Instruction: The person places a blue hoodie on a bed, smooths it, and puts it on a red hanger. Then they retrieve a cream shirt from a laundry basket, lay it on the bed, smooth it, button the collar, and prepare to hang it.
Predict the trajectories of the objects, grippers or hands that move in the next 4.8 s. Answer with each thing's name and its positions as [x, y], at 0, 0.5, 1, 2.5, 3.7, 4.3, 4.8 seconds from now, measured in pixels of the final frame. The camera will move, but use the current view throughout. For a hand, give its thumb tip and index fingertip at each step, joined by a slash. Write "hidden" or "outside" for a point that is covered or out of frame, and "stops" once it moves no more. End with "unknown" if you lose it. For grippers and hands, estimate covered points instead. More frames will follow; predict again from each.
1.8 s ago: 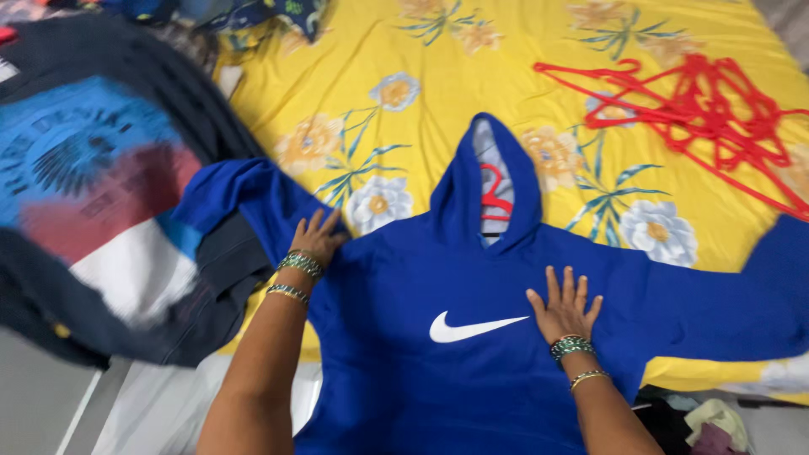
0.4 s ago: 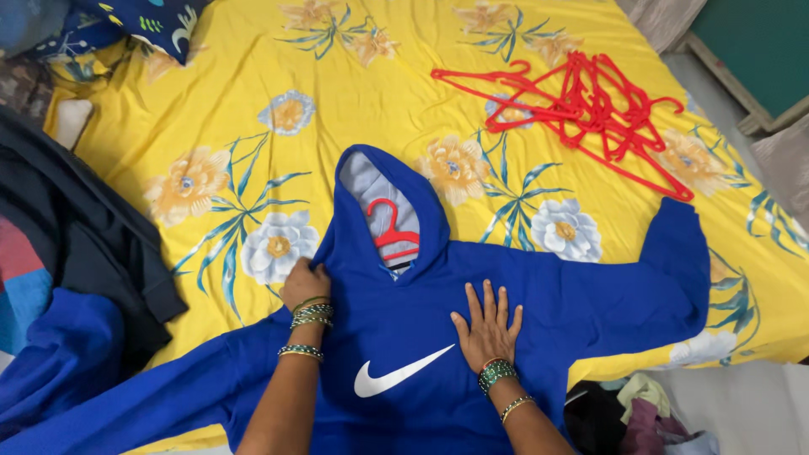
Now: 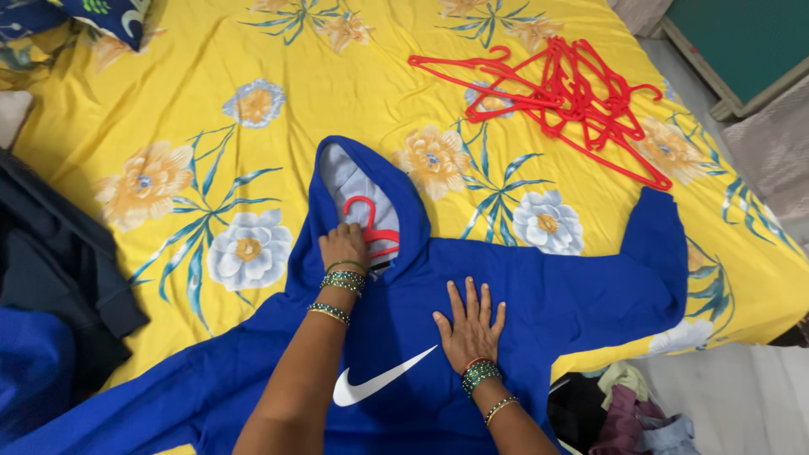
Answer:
blue Nike hoodie: [386, 377] [387, 375] [384, 410] outside outside outside outside
red plastic hanger: [372, 234] [384, 235] [365, 269] [414, 445] [420, 368] outside outside
left hand: [365, 243]/[356, 231] [381, 244]/[373, 230] [365, 262]/[355, 250] [312, 407]/[265, 338] [248, 437]/[223, 389] [340, 439]/[321, 380] outside/[291, 437]
right hand: [436, 313]/[452, 282] [438, 318]/[453, 285] [444, 284]/[448, 267] [450, 368]/[449, 333] [458, 327]/[451, 305] [449, 393]/[431, 380] [514, 371]/[494, 314]

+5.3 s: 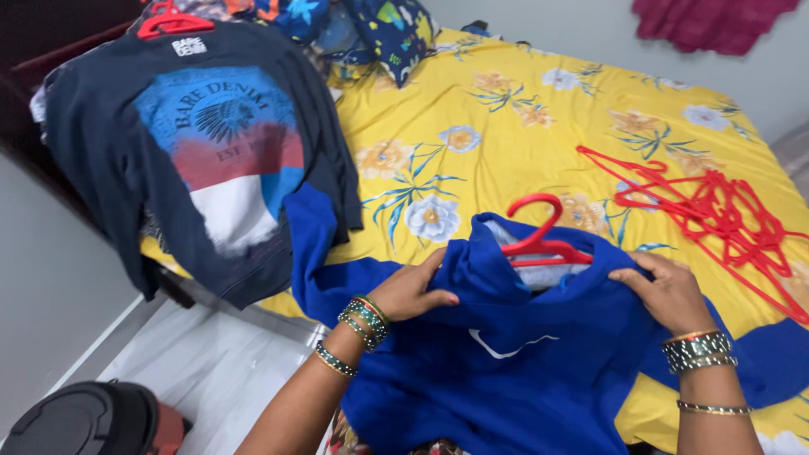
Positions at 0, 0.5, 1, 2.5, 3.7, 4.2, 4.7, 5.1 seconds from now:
blue Nike hoodie: [506, 360] [425, 311] [286, 255] [231, 159] [235, 138] [230, 138] [222, 123] [225, 135]
red plastic hanger: [533, 245] [401, 142] outside [160, 11] [165, 18] [161, 18] [166, 23] [166, 23]
left hand: [456, 299]/[452, 252] [312, 229]/[282, 227] [3, 118]/outside [104, 69]/[87, 46] [120, 40]/[110, 29] [119, 40]/[106, 29] [163, 71]/[126, 41] [163, 73]/[129, 44]
right hand: [617, 274]/[618, 265] [502, 162]/[499, 153] [369, 36]/outside [251, 32]/[245, 17] [237, 35]/[232, 25] [235, 36]/[231, 20] [229, 66]/[231, 38] [230, 76]/[232, 48]

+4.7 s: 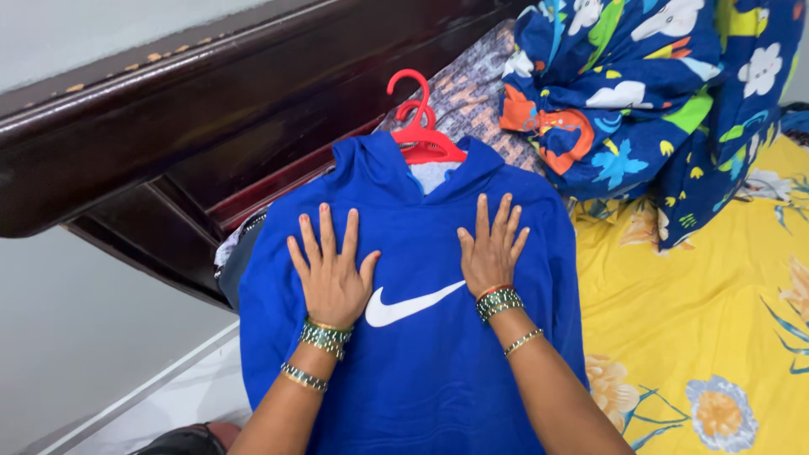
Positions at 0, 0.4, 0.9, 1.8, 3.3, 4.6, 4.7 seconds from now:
blue Nike hoodie: [415, 322] [416, 341] [436, 380] [409, 363] outside stops
left hand: [377, 253]/[353, 211] [377, 249]/[354, 210] [376, 306]/[367, 266] outside outside outside outside
right hand: [461, 232]/[484, 197] [455, 245]/[477, 210] [478, 425]/[487, 390] outside outside outside outside

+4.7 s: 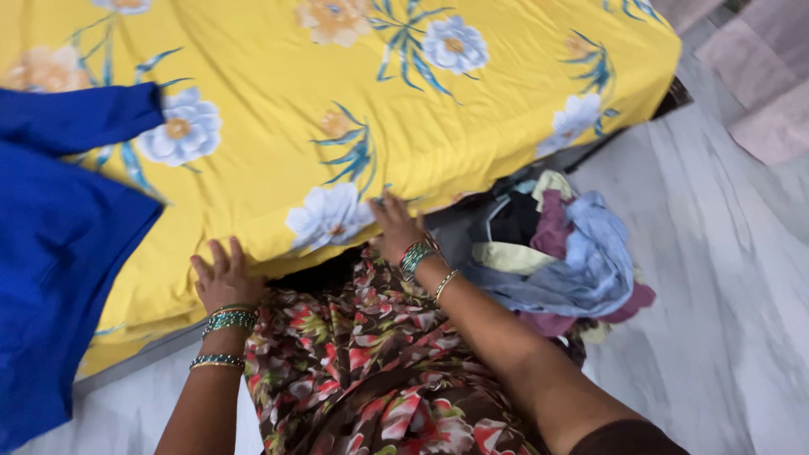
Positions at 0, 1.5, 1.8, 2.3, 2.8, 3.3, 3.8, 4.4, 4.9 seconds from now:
light blue shirt: [584, 263] [585, 250] [580, 256] [531, 242] [524, 261] [521, 270] [542, 318] [545, 329] [548, 298]
mauve shirt: [551, 225] [551, 225] [551, 225] [551, 225] [582, 264] [588, 250] [566, 289] [571, 303] [561, 373]
left hand: [267, 274]/[232, 237] [536, 281]/[523, 257] [538, 286]/[523, 267] [508, 252]/[489, 236] [513, 272]/[496, 255] [515, 291]/[515, 265] [520, 314]/[534, 316] [514, 313]/[531, 315] [521, 294]/[524, 280]
right hand: [372, 244]/[372, 200] [586, 265]/[628, 241] [575, 278]/[592, 257] [512, 289]/[508, 273] [527, 288]/[534, 284] [536, 292]/[530, 287] [528, 331]/[522, 330] [524, 368]/[518, 368] [547, 408]/[539, 407]

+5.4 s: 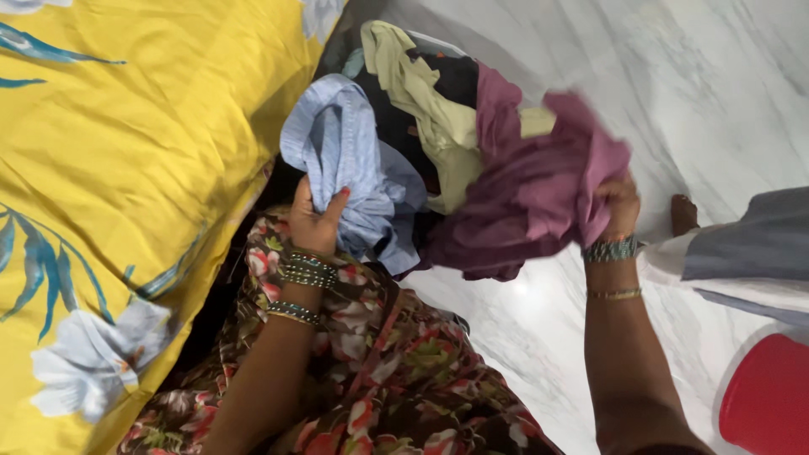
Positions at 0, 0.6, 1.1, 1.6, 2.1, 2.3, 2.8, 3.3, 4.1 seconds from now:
light blue shirt: [348, 164] [237, 148] [304, 195] [372, 212] [380, 189] [372, 190] [368, 179] [369, 178] [358, 180]
mauve shirt: [537, 183] [404, 261] [385, 241] [421, 222] [428, 204] [398, 189] [401, 170] [411, 171] [406, 182]
black garment: [398, 120] [398, 120] [398, 120] [398, 120] [398, 120] [398, 120] [384, 71] [480, 84] [454, 113]
cream shirt: [436, 120] [436, 120] [436, 120] [436, 120] [436, 120] [436, 120] [436, 120] [436, 120] [480, 69]
left hand: [345, 192]/[332, 170] [302, 240]/[281, 193] [370, 275]/[334, 225] [409, 283]/[403, 241] [426, 250]/[412, 218] [430, 241]/[409, 218] [426, 230]/[408, 205] [423, 224]/[408, 199] [418, 193]/[416, 169]
right hand: [607, 175]/[599, 170] [337, 292]/[313, 262] [373, 260]/[356, 230] [404, 206]/[402, 193] [414, 169]/[414, 156] [394, 146]/[392, 136] [471, 79]/[468, 71] [594, 149]/[590, 154] [457, 120]/[461, 99]

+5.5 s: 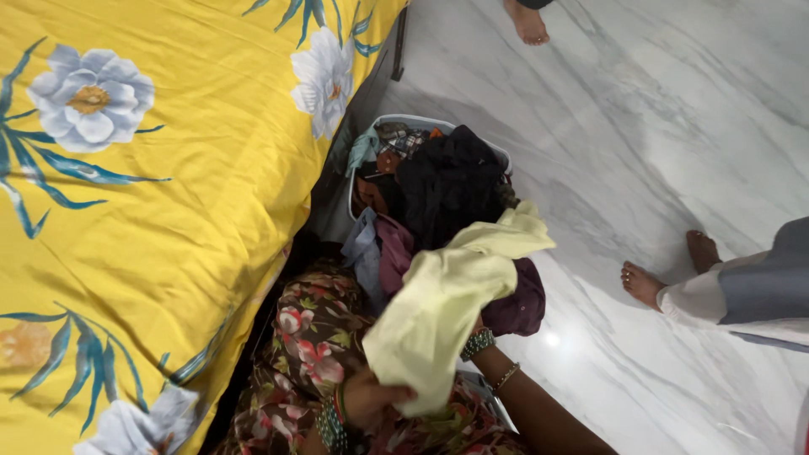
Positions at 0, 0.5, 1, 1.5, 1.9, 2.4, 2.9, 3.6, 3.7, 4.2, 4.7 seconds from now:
black garment: [449, 183] [449, 183] [450, 191] [449, 190] [474, 243] [470, 238] stops
cream shirt: [442, 303] [436, 337] [408, 338] [373, 316] [397, 332] [385, 359] [232, 401] outside hidden hidden hidden
left hand: [407, 391]/[418, 355] [396, 389]/[413, 357] [395, 397]/[419, 363] [395, 391]/[424, 358] [403, 389]/[433, 356] [400, 375]/[421, 343] [282, 314]/[301, 286] [87, 412]/[44, 389] [113, 405]/[51, 384] outside unknown
right hand: [420, 315]/[427, 278] [438, 352]/[423, 338] [447, 250]/[449, 242] [433, 249]/[434, 244] [475, 329]/[474, 318] [459, 322]/[457, 313] [356, 358]/[349, 298] unknown

